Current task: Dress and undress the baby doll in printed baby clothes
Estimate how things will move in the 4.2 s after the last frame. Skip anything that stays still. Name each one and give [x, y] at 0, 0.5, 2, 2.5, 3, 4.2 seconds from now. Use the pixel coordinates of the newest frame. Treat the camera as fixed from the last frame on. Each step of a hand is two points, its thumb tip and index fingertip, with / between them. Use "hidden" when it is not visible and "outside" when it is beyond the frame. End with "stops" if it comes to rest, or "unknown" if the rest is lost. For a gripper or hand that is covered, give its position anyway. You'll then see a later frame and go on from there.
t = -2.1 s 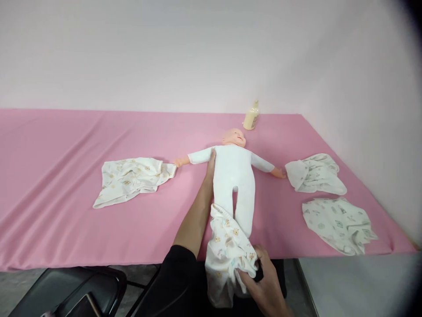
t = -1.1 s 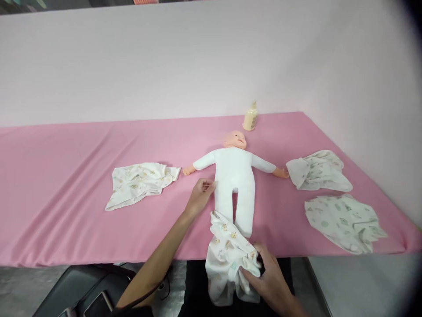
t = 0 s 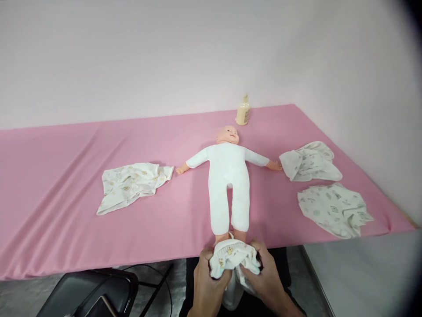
baby pants with yellow print: [234, 264] [236, 274] [219, 194] [228, 157] [227, 191] [224, 173]
left hand: [227, 261]/[218, 255] [231, 260]/[217, 243] [148, 147]/[167, 152] unknown
right hand: [242, 262]/[245, 253] [243, 261]/[248, 258] [317, 150]/[327, 167] [339, 72]/[331, 101] unknown

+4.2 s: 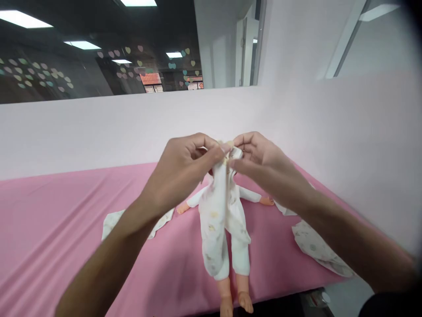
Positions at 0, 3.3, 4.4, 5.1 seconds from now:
baby pants with yellow print: [220, 207] [144, 262] stops
baby shirt with gray-green print: [285, 208] [291, 183] [227, 207] [243, 204]
left hand: [227, 150]/[222, 165] [173, 225]/[173, 219] [214, 180]/[204, 169] [199, 192]/[199, 181]
right hand: [228, 161]/[232, 148] [302, 164]/[300, 162] [236, 153]/[238, 162] [277, 110]/[276, 124]

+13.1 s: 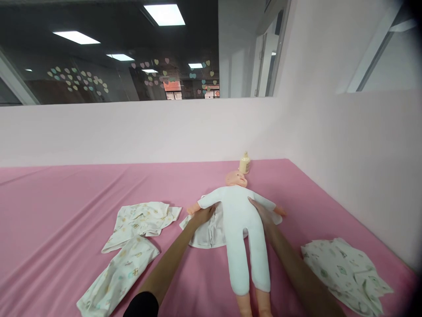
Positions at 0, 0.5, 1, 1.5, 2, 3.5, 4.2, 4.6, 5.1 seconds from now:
baby doll with white cloth body: [242, 216] [240, 218] [239, 218] [241, 220] [242, 222] [245, 223] [241, 220] [237, 216] [231, 217]
baby shirt with gray-green print: [211, 229] [210, 229] [210, 230] [206, 231] [204, 226] [216, 207] [218, 203] [256, 215] [261, 214]

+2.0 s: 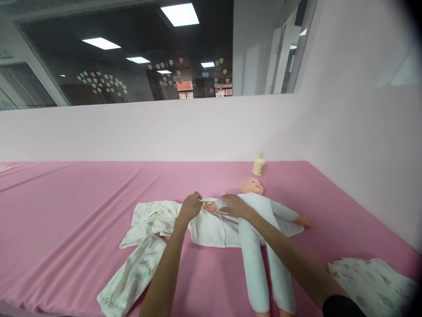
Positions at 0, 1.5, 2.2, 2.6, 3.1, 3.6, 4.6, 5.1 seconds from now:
baby doll with white cloth body: [260, 229] [263, 231] [258, 225] [256, 222] [249, 222] [248, 223] [248, 226] [253, 227]
baby shirt with gray-green print: [218, 229] [230, 210] [232, 206] [274, 221] [280, 222] [268, 226] hidden hidden
left hand: [200, 203]/[202, 201] [250, 229]/[255, 228] [280, 213]/[287, 205] [277, 199]/[279, 195] [268, 199]/[268, 196] [268, 200]/[268, 196] [269, 207]/[274, 196] [291, 211]/[291, 202]
right hand: [220, 210]/[221, 202] [242, 199]/[238, 196] [317, 211]/[315, 213] [287, 210]/[290, 206] [310, 210]/[309, 212] [276, 234]/[277, 233] unknown

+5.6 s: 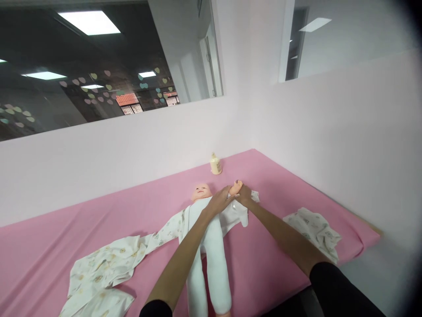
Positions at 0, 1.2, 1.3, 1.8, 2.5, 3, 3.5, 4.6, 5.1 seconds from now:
baby shirt with gray-green print: hidden [232, 212] [232, 212] [233, 211] [228, 212] [225, 215] [221, 219] [222, 218] [225, 223]
left hand: [237, 195]/[235, 193] [233, 204]/[234, 201] [231, 203]/[234, 201] [226, 208]/[228, 204] [220, 201]/[223, 200] [199, 225]/[195, 216] [188, 254]/[188, 264] [190, 205]/[188, 207] [181, 214]/[179, 219]

